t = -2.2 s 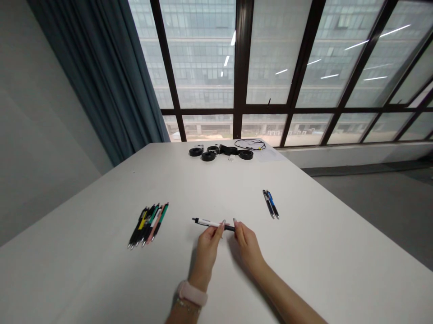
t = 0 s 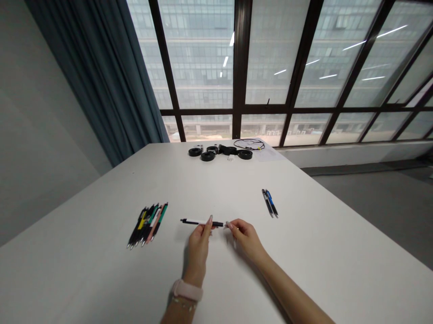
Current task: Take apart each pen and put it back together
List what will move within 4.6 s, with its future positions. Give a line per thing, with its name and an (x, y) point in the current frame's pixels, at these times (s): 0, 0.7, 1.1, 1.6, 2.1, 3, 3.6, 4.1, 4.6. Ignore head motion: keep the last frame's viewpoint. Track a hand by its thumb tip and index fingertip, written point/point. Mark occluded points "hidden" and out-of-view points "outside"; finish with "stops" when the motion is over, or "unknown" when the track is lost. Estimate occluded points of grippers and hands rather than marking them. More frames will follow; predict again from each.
white pen barrel with black grip: hidden (196, 220) (212, 227) (222, 222) stops
thin black ink refill: hidden (234, 216) (233, 218) (231, 219) (229, 223) stops
small silver pen tip: (227, 225) hidden hidden hidden hidden hidden hidden hidden (235, 229)
right hand: (228, 222)/(227, 230) (239, 215)/(240, 221) (239, 222)/(236, 224) (242, 222)/(239, 225) (236, 228)/(231, 228) (235, 228)/(231, 224) (237, 229)/(231, 222) (241, 220)/(237, 216) (247, 215)/(250, 229)

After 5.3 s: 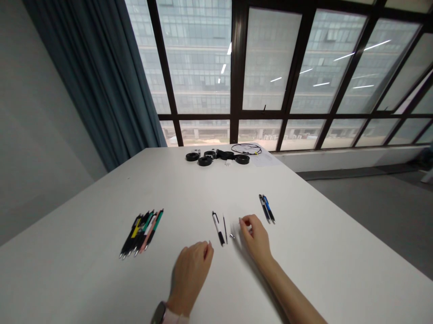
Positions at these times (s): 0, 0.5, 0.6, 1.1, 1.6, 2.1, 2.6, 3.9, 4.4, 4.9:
white pen barrel with black grip: (219, 229) (219, 229) (219, 229) (219, 229) (219, 229) (211, 230) stops
left hand: (207, 244)/(207, 259) (208, 244)/(206, 258) (208, 244)/(206, 258) (209, 245)/(210, 252) (213, 251)/(222, 238) (212, 248)/(218, 242) (211, 245)/(214, 243) (206, 242)/(206, 250) (208, 240)/(207, 247) (212, 239)/(210, 246)
right hand: (243, 220)/(242, 226) (243, 222)/(240, 218) (243, 222)/(240, 218) (240, 227)/(235, 220) (229, 238)/(222, 226) (225, 243)/(219, 230) (226, 240)/(221, 226) (217, 241)/(221, 235) (221, 239)/(223, 240) (223, 238)/(222, 240)

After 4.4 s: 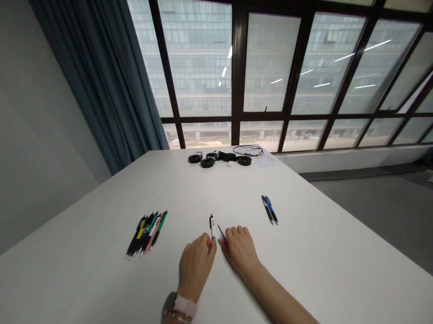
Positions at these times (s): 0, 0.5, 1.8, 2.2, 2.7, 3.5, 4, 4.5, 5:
white pen barrel with black grip: (212, 230) (213, 230) (189, 223) (185, 223) (185, 224) (185, 224) (186, 224) (192, 224) (192, 223)
left hand: (212, 240)/(210, 247) (215, 239)/(213, 246) (203, 225)/(202, 234) (198, 224)/(200, 232) (198, 225)/(200, 233) (199, 225)/(200, 233) (199, 225)/(200, 234) (201, 225)/(199, 238) (201, 225)/(199, 238)
right hand: (224, 239)/(227, 240) (227, 238)/(226, 240) (221, 243)/(223, 241) (218, 243)/(223, 243) (219, 241)/(223, 242) (231, 232)/(234, 239) (217, 241)/(222, 244) stops

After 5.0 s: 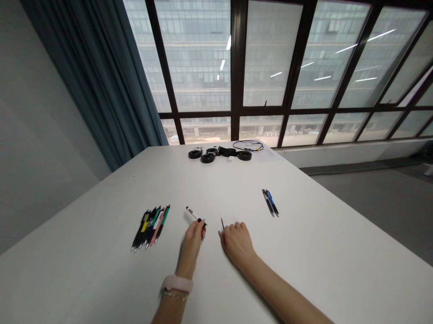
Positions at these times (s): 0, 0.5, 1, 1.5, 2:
thin black ink refill: (223, 228) (222, 227) (212, 238) (211, 239) (217, 231)
right hand: (223, 232)/(226, 235) (224, 233)/(224, 238) (215, 246)/(219, 250) (215, 247)/(219, 251) (225, 231)/(227, 242)

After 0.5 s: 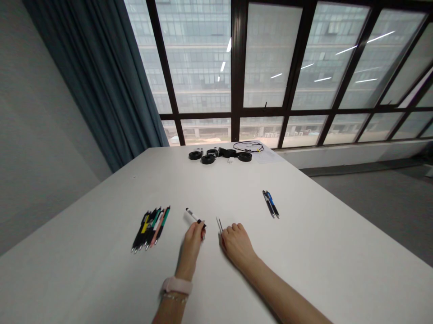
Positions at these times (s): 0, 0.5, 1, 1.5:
thin black ink refill: (222, 229) (212, 240) (211, 241) (218, 233)
right hand: (224, 235)/(224, 239) (215, 247)/(219, 251) (215, 249)/(219, 253) (225, 232)/(227, 243)

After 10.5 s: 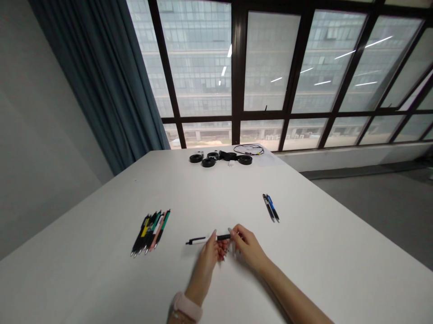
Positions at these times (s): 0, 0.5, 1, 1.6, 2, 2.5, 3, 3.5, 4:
white pen barrel with black grip: (209, 239) (209, 240) (209, 239) (233, 216) (265, 208) stops
right hand: (230, 229)/(233, 242) (230, 232)/(232, 243) (229, 241)/(222, 232) (242, 226)/(242, 227) (270, 214)/(271, 217) (268, 216)/(272, 219) (267, 216)/(272, 220) (266, 213)/(270, 217) (226, 243)/(232, 254)

